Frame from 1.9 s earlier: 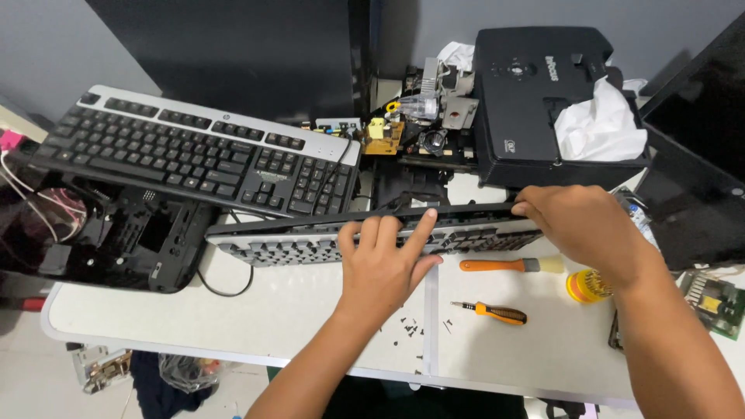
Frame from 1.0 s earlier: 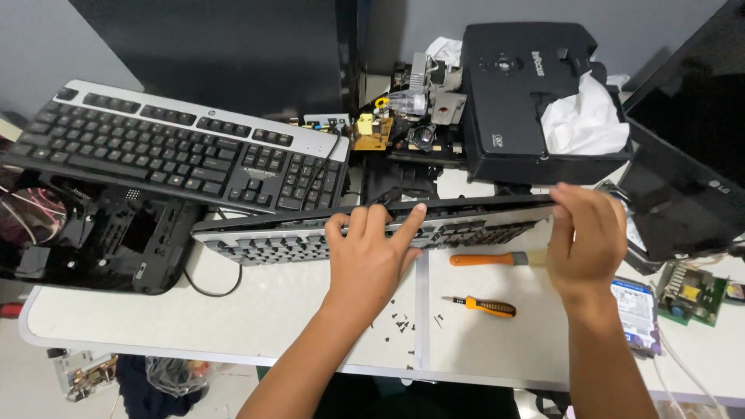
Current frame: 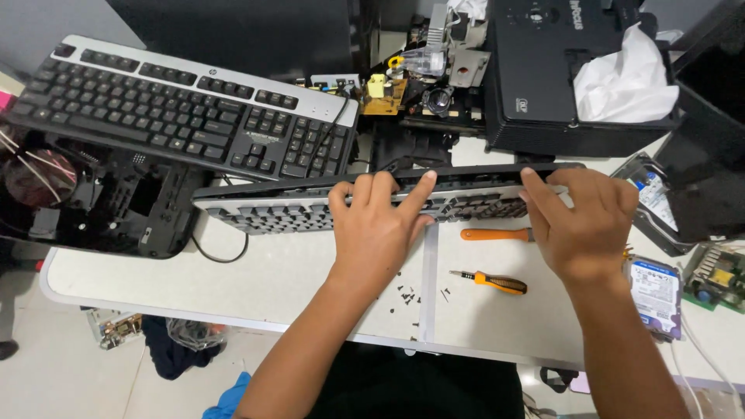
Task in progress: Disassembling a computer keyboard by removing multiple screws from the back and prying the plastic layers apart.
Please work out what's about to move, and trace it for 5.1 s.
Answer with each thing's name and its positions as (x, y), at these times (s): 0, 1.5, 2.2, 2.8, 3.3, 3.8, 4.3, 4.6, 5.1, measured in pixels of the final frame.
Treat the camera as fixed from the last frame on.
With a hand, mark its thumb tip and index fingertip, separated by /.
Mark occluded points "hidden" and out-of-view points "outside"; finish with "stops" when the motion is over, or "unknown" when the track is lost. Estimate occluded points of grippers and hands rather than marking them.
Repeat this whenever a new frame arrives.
left hand: (431, 214)/(430, 174) (427, 201)/(422, 172) (429, 203)/(422, 177) (426, 204)/(421, 171) (421, 205)/(421, 173) (417, 203)/(420, 173) (416, 208)/(420, 184) stops
right hand: (528, 182)/(525, 175) (598, 167)/(584, 159) (548, 182)/(570, 170) (545, 187)/(566, 161) (556, 185)/(568, 159) (533, 192)/(546, 164) (521, 192)/(534, 181) (581, 159)/(589, 148) (574, 180)/(560, 155)

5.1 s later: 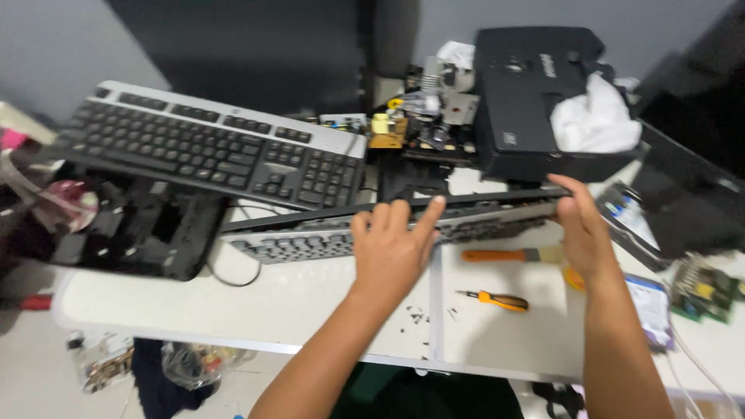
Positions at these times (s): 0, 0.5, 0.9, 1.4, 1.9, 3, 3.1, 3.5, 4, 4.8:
black and silver keyboard with loosened casing: (393, 227) (404, 225) (401, 225) (410, 218) (421, 225) (400, 226) (387, 227) (401, 221) (405, 226) (411, 231)
left hand: (435, 226)/(440, 199) (428, 215)/(436, 197) (421, 220)/(430, 191) (422, 208)/(420, 176) (398, 236)/(396, 213) (290, 231)/(266, 233) (290, 229)/(266, 231) (287, 225)/(266, 227) (290, 236)/(266, 242) (290, 244)/(267, 250)
right hand: (565, 198)/(551, 178) (553, 195)/(560, 178) (442, 216)/(441, 207) (432, 195)/(450, 207) (436, 196)/(450, 201) (443, 188)/(476, 204) (428, 173)/(463, 188) (278, 214)/(275, 217) (280, 224)/(303, 232) (278, 227)/(297, 228)

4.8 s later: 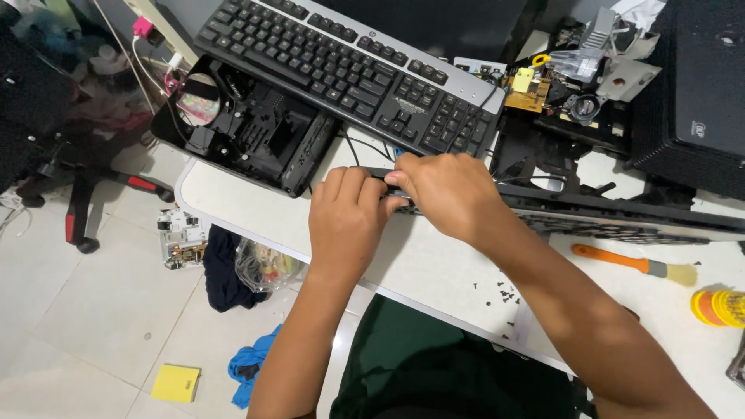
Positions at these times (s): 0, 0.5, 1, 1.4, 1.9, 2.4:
left hand: (404, 194)/(378, 194) (344, 204)/(332, 174) (358, 206)/(344, 179) (349, 213)/(345, 183) (331, 197)/(308, 171) (346, 190)/(359, 173)
right hand: (393, 173)/(405, 178) (394, 171)/(404, 179) (394, 171)/(403, 178) (391, 169)/(402, 179) (391, 169)/(401, 180) (713, 175)/(665, 152)

